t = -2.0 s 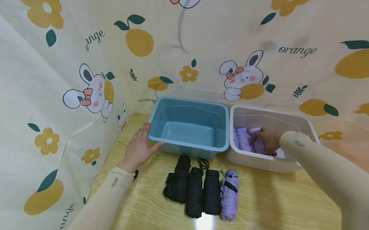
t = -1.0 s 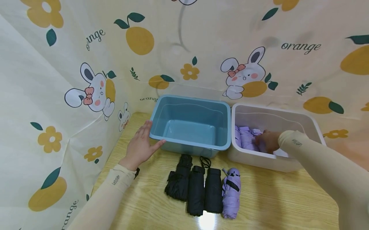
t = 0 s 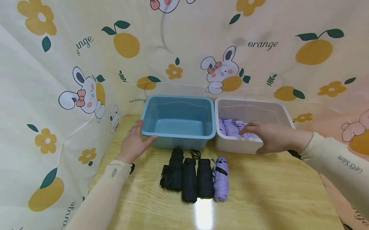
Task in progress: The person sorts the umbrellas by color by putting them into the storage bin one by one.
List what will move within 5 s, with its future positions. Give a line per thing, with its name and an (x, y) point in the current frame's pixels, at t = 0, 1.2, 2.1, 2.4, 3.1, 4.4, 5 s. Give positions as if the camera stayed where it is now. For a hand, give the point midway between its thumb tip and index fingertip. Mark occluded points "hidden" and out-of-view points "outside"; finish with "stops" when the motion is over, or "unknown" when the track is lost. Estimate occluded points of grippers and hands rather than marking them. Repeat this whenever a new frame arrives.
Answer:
lavender umbrella with black strap: (221, 179) (221, 179) (220, 179) (220, 178) (221, 178) (233, 184) (261, 160)
right hand: (249, 144) (221, 185) (219, 185) (219, 185) (222, 185) (236, 193) (264, 170)

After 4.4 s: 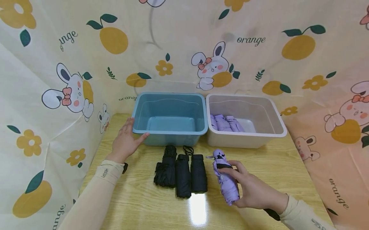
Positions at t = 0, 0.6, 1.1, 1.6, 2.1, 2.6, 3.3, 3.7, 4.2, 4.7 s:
lavender umbrella with black strap: (226, 178) (252, 153) (265, 127) (263, 110) (258, 113) (252, 118) (249, 121) (248, 125) stops
right hand: (229, 186) (254, 163) (267, 138) (265, 120) (260, 120) (255, 125) (253, 129) (251, 129) (252, 132) (253, 133)

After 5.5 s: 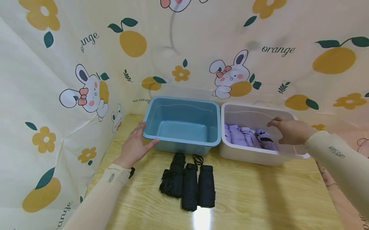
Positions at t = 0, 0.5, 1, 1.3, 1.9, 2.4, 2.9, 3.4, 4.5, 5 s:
right hand: (275, 137) (275, 156) (260, 183) (247, 195) (219, 198) (208, 195) (205, 195) stops

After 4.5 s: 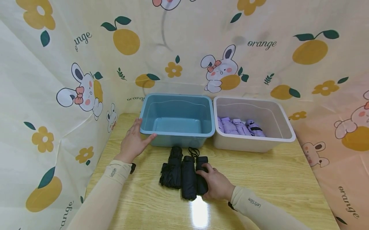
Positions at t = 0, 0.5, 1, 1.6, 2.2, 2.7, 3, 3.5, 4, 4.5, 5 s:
compact black folded umbrella: (202, 176) (202, 176) (204, 177) (211, 178) (221, 181) (219, 153) (212, 133) (203, 115) (194, 114) (192, 118) (191, 123)
right hand: (202, 184) (202, 184) (204, 185) (211, 188) (220, 193) (219, 166) (211, 143) (203, 123) (194, 119) (192, 121) (191, 126)

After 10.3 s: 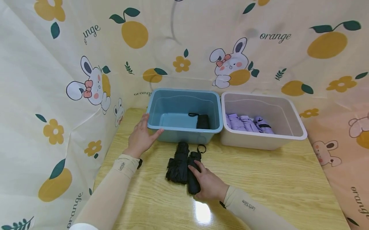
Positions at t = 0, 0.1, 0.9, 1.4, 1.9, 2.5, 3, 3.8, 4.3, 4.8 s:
long black folded umbrella: (194, 173) (194, 173) (194, 173) (194, 173) (194, 173) (198, 173) (207, 175) (220, 158) (215, 139) (200, 122)
right hand: (194, 180) (194, 180) (193, 181) (194, 182) (194, 182) (197, 181) (206, 185) (219, 169) (214, 150) (198, 130)

